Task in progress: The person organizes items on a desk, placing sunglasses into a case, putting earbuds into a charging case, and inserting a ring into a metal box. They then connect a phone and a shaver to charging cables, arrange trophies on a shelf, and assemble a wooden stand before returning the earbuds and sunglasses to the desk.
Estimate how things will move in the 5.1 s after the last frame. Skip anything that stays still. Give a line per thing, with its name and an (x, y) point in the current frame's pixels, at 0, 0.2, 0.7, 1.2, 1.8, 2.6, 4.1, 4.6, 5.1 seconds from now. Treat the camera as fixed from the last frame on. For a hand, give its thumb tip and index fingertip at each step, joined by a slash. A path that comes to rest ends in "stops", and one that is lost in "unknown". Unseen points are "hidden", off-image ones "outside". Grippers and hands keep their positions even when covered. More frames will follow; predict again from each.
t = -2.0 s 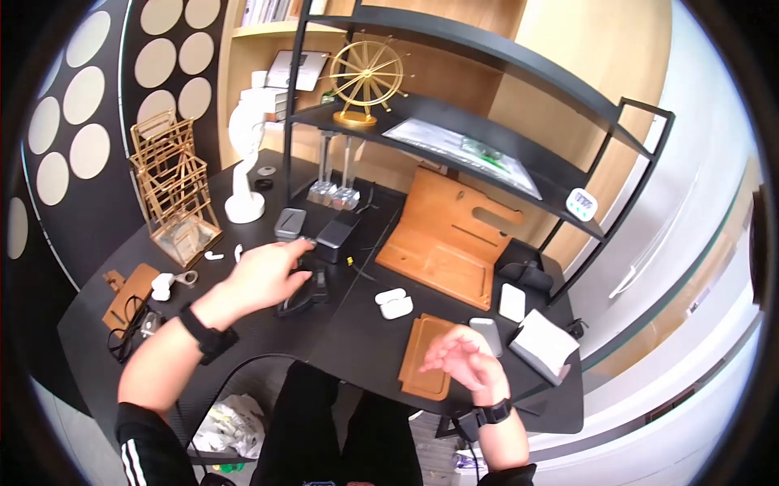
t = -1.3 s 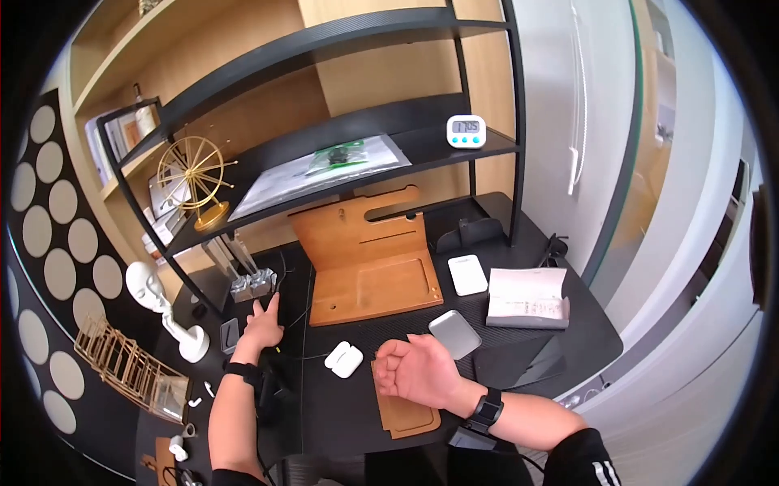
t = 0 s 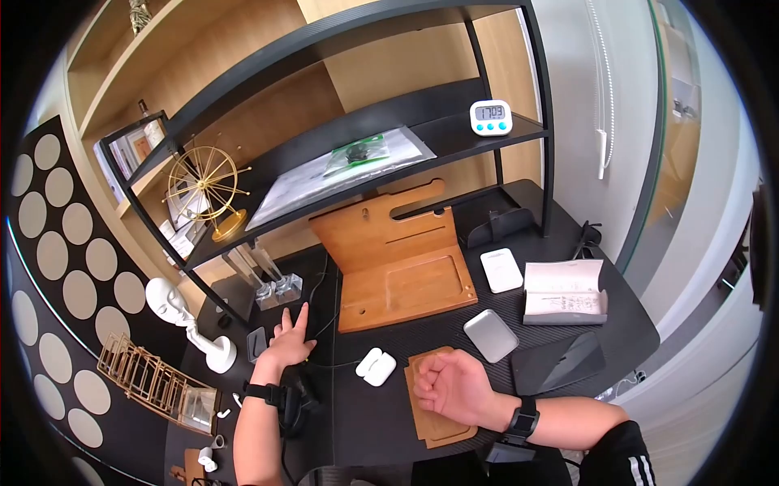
clear crystal trophy: (253, 279) (253, 279) (253, 279) (249, 273) (253, 280) (255, 278) (249, 300) (165, 281) (161, 42)
clear crystal trophy: (274, 270) (274, 270) (274, 270) (274, 270) (274, 270) (274, 266) (551, 366) outside outside
left hand: (314, 347)/(304, 304) (318, 347)/(304, 304) (258, 296)/(241, 294) (261, 275)/(254, 267) (266, 288)/(260, 280) (267, 285)/(262, 279) (265, 312)/(258, 301) (192, 295)/(173, 282) (184, 33)/(183, 32)
right hand: (441, 353)/(428, 372) (444, 352)/(429, 371) (452, 343)/(437, 361) (464, 332)/(444, 349) (360, 361)/(356, 369) (266, 278)/(269, 271) (509, 394)/(518, 392) (424, 34)/outside outside

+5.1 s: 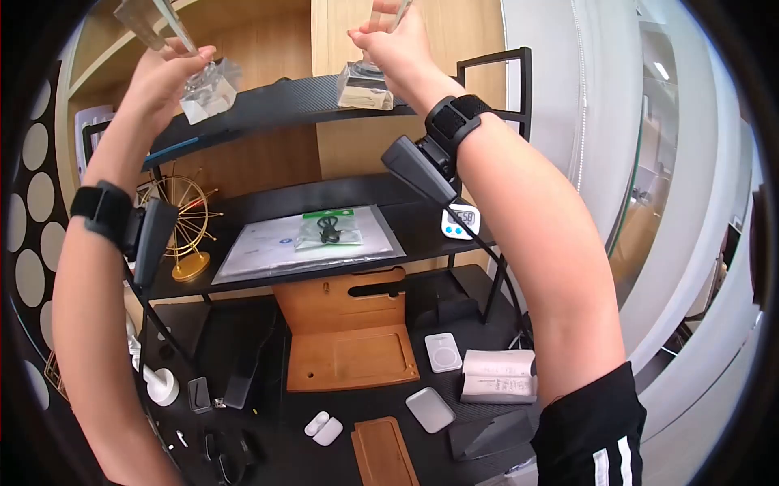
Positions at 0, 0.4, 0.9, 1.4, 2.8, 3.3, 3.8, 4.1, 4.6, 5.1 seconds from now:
clear crystal trophy: (180, 55) (205, 69) (225, 68) (232, 77) stops
clear crystal trophy: (382, 34) (369, 36) (357, 47) (347, 52) (336, 57) (330, 57) stops
left hand: (206, 54)/(204, 50) (229, 72)/(219, 68) (247, 79)/(231, 78) (245, 94)/(236, 82) (262, 103)/(237, 86) (263, 104)/(242, 86) (265, 104)/(239, 89) (265, 104)/(238, 88) (259, 105)/(239, 92) (252, 82)/(220, 70)
right hand: (353, 31)/(375, 7) (350, 45)/(369, 16) (350, 69)/(368, 49) (330, 86)/(357, 55) (329, 100)/(340, 99) (316, 105)/(338, 94) (313, 103)/(347, 96) (314, 102)/(348, 96) (318, 106)/(345, 92) (311, 85)/(350, 72)

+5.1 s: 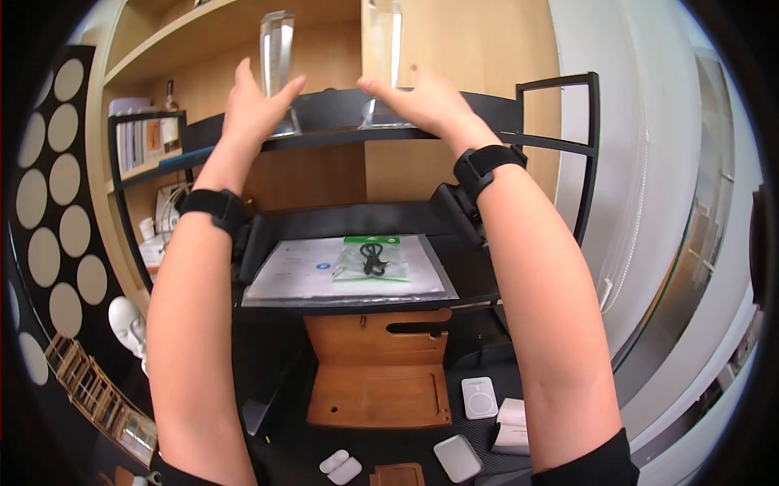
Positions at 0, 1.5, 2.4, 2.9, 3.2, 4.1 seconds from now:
white face sculpture: (138, 347) (143, 354) (141, 78) (177, 79) (176, 82) (170, 91)
left hand: (297, 85)/(261, 69) (149, 361)/(138, 349) (154, 70)/(137, 64) (175, 89)/(165, 70) (176, 105)/(162, 74) (174, 116)/(147, 101)
right hand: (366, 94)/(408, 84) (393, 55)/(417, 69) (387, 58)/(409, 79) (392, 55)/(408, 90) (390, 56)/(408, 88) (385, 98)/(409, 100)

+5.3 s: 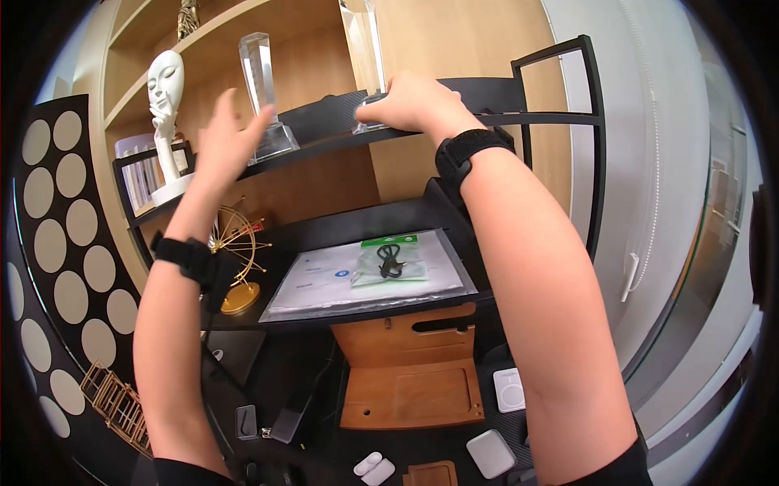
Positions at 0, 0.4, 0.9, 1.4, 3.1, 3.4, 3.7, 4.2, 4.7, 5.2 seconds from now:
clear crystal trophy: (263, 97) (262, 94) (266, 91) (270, 89) (275, 115) (275, 115) (275, 115) (275, 115) (275, 115) hidden
clear crystal trophy: (369, 66) (415, 55) (486, 49) (498, 56) (499, 84) (499, 84) (499, 84) hidden hidden hidden
left hand: (262, 111)/(228, 92) (283, 128)/(245, 89) (289, 127)/(249, 84) (295, 128)/(257, 82) (521, 479)/(514, 431) (432, 424)/(426, 402) (371, 414)/(384, 409) (379, 425)/(372, 412) (368, 413)/(360, 400) (372, 418)/(366, 404)
right hand: (367, 119)/(392, 107) (422, 106)/(430, 102) (498, 100)/(502, 98) (510, 101)/(509, 100) (547, 429)/(490, 406) (544, 412)/(481, 413) (525, 414)/(488, 433) (513, 424)/(487, 426) (463, 416)/(457, 402) (477, 410)/(461, 407)

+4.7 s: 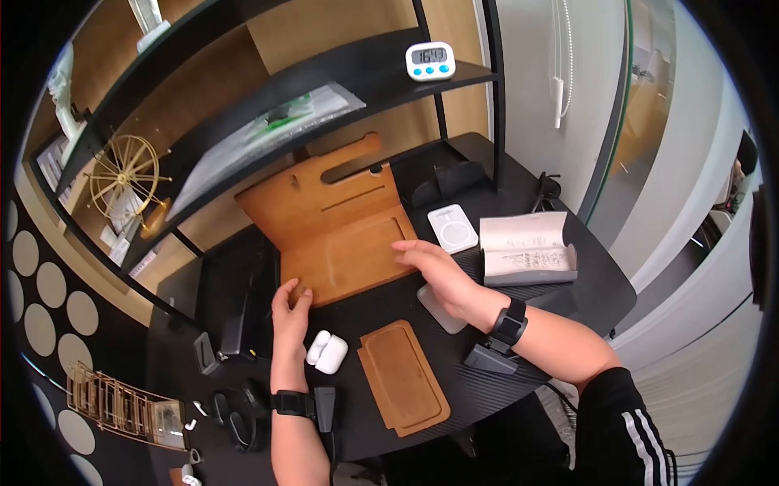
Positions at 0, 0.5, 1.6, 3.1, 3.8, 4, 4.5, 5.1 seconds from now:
left hand: (307, 292)/(297, 282) (307, 293)/(300, 282) (308, 294)/(304, 277) (322, 295)/(314, 280) stops
right hand: (399, 258)/(390, 247) (411, 245)/(393, 249) (409, 378)/(379, 329) (402, 336)/(384, 320) (397, 365)/(382, 310) (394, 349)/(385, 309) (406, 329)/(392, 314) (409, 328)/(393, 296)

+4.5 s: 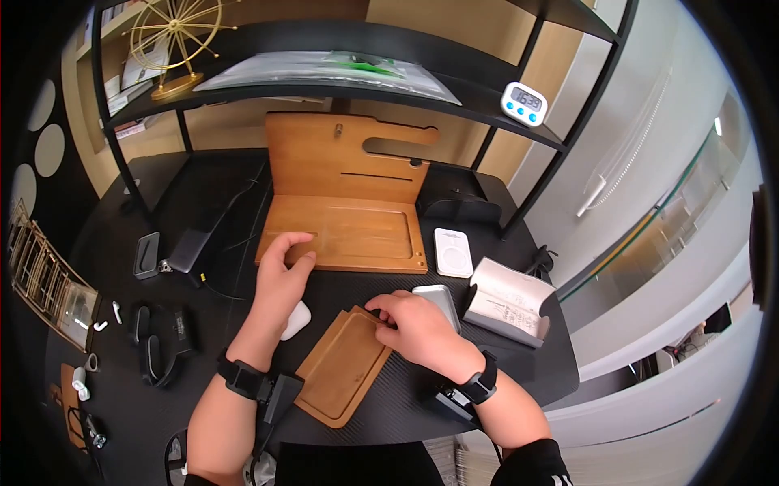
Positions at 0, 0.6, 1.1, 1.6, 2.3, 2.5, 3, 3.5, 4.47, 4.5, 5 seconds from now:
small wooden tray: (344, 367) (347, 365) (346, 367) (347, 367) (366, 277) (378, 252) (419, 226) (411, 230) (396, 197) (396, 197) (386, 198)
left hand: (310, 257)/(311, 240) (310, 254)/(310, 240) (314, 254)/(315, 239) (312, 254)/(314, 239) (301, 235)/(305, 223) (346, 237)/(352, 226) (377, 207)/(384, 203) (366, 202)/(381, 206) (341, 189)/(367, 199) stops
right hand: (382, 327)/(373, 307) (387, 328)/(382, 290) (384, 305)/(378, 277) (375, 338)/(364, 288) (420, 261)/(409, 245) (433, 257)/(433, 242) (442, 251)/(452, 235) (440, 255)/(433, 246) (413, 202)/(408, 203) (410, 202)/(406, 203) (401, 203)/(393, 202)

